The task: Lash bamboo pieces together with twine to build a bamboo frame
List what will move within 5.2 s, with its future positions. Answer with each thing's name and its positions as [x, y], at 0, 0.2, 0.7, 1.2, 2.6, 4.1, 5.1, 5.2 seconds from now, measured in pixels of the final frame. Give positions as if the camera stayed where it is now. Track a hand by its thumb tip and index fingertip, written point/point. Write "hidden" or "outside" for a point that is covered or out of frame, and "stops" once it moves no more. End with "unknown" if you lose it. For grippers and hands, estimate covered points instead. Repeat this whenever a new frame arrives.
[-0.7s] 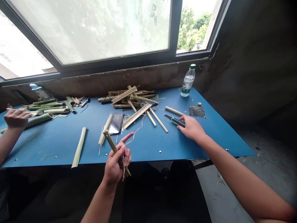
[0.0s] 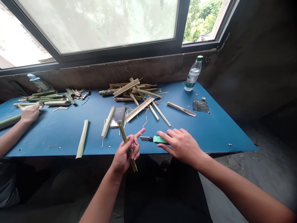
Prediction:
thin green bamboo tube: [128, 146] [129, 148] [135, 148] [137, 144] [124, 115] [158, 109] [159, 118] [159, 116]
length of thin twine: [143, 126] [144, 126] [147, 131] [151, 133] [138, 112] [168, 101] [168, 111] [167, 111]
green utility knife: [158, 139] [156, 136] [156, 132] [160, 132] [196, 112] [192, 119] stops
left hand: [134, 136]/[136, 146] [136, 141]/[139, 149] [144, 144]/[144, 156] [148, 142]/[147, 152] [131, 112]/[125, 121] [168, 105]/[164, 113] [162, 105]/[165, 111] [162, 105]/[164, 111]
right hand: [159, 145]/[158, 133] [156, 142]/[155, 129] [156, 138]/[157, 125] [160, 139]/[160, 126] [199, 110]/[201, 105] [167, 107]/[162, 108] [172, 98]/[170, 97] [172, 98]/[170, 96]

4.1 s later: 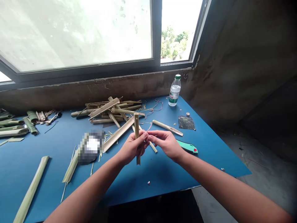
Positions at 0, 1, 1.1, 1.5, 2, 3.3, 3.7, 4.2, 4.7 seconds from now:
thin green bamboo tube: [137, 139] [140, 148] [140, 147] [140, 146] [134, 151] stops
length of thin twine: [150, 127] [151, 139] [150, 139] [152, 123] [156, 132] [146, 141] [145, 142] [146, 141] [147, 143]
left hand: [149, 133]/[147, 142] [143, 132]/[147, 139] [144, 132]/[146, 139] [146, 136]/[144, 135] [140, 135]/[143, 137] [147, 140]/[144, 142] [144, 135]/[145, 146] [147, 141]/[146, 144] [147, 144]/[145, 144]
right hand: [148, 136]/[144, 134] [154, 123]/[152, 121] [154, 123]/[152, 120] [154, 124]/[154, 123] [158, 130]/[157, 136] [149, 142]/[145, 142] [148, 143]/[144, 144] [147, 141]/[147, 140] [146, 144]/[148, 143]

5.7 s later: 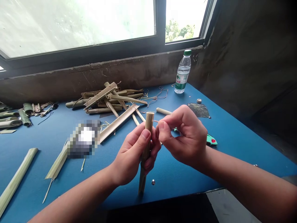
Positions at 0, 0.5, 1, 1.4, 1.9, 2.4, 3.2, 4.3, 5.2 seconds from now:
thin green bamboo tube: [146, 154] [146, 153] [147, 154] [146, 153] [146, 154] [144, 139] [136, 152] [141, 155] [140, 158]
length of thin twine: [156, 121] [156, 121] [157, 122] [156, 123] [156, 124] [157, 129] [142, 155] [167, 158] [172, 159]
left hand: [148, 129]/[154, 142] [150, 131]/[158, 139] [151, 132]/[158, 139] [151, 132]/[157, 139] [152, 133]/[157, 141] [147, 135]/[156, 141] [141, 169]/[144, 156] [151, 172]/[147, 158] [149, 185]/[156, 160]
right hand: [158, 127]/[166, 130] [158, 124]/[165, 129] [158, 125]/[163, 129] [157, 124]/[160, 127] [156, 123]/[159, 126] [151, 138]/[152, 116] [146, 156]/[145, 157] [148, 162]/[149, 163] [149, 164]/[149, 165]

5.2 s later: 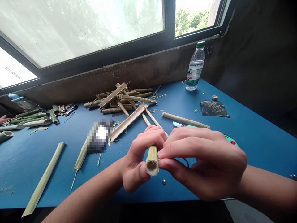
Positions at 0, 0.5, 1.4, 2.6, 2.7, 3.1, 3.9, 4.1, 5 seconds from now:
thin green bamboo tube: [152, 158] [150, 156] [153, 158] [151, 144] [151, 141] [154, 140] [152, 136] [157, 132] [159, 129]
length of thin twine: [186, 161] [179, 158] [190, 159] [181, 151] [181, 151] [181, 149] [180, 145] [175, 157] hidden
left hand: [162, 186]/[168, 161] [159, 182]/[163, 159] [165, 182]/[169, 159] [162, 158]/[160, 150] [160, 154]/[159, 147] [162, 151]/[160, 148] [157, 144]/[161, 143] [161, 143]/[164, 126] [158, 134]/[160, 128]
right hand: [161, 165]/[162, 166] [161, 161]/[161, 157] [160, 170]/[162, 163] [160, 156]/[157, 147] [159, 153]/[155, 141] [161, 144]/[156, 143] [159, 144]/[156, 135] [157, 141]/[153, 128] [158, 138]/[152, 127]

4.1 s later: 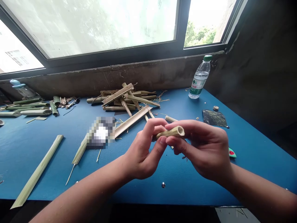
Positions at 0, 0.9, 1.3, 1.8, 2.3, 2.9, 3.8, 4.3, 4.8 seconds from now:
thin green bamboo tube: [167, 133] [171, 130] [172, 130] [164, 135] [160, 141] [160, 141] [176, 131] [182, 137] [162, 144]
length of thin twine: [185, 157] hidden hidden [164, 131] [158, 124] [156, 122] [165, 109] [158, 112] [136, 120]
left hand: [170, 144]/[173, 128] [169, 135]/[173, 129] [166, 135]/[169, 133] [162, 138]/[166, 131] [146, 129]/[151, 126] [141, 124]/[146, 125] [148, 108]/[151, 112] [151, 116]/[154, 122] [131, 135]/[133, 133]
right hand: [166, 141]/[166, 129] [168, 139]/[165, 128] [170, 138]/[166, 123] [169, 139]/[164, 125] [168, 138]/[163, 125] [168, 137]/[162, 125] [190, 105]/[189, 109] [174, 104]/[172, 110] [157, 106]/[160, 111]

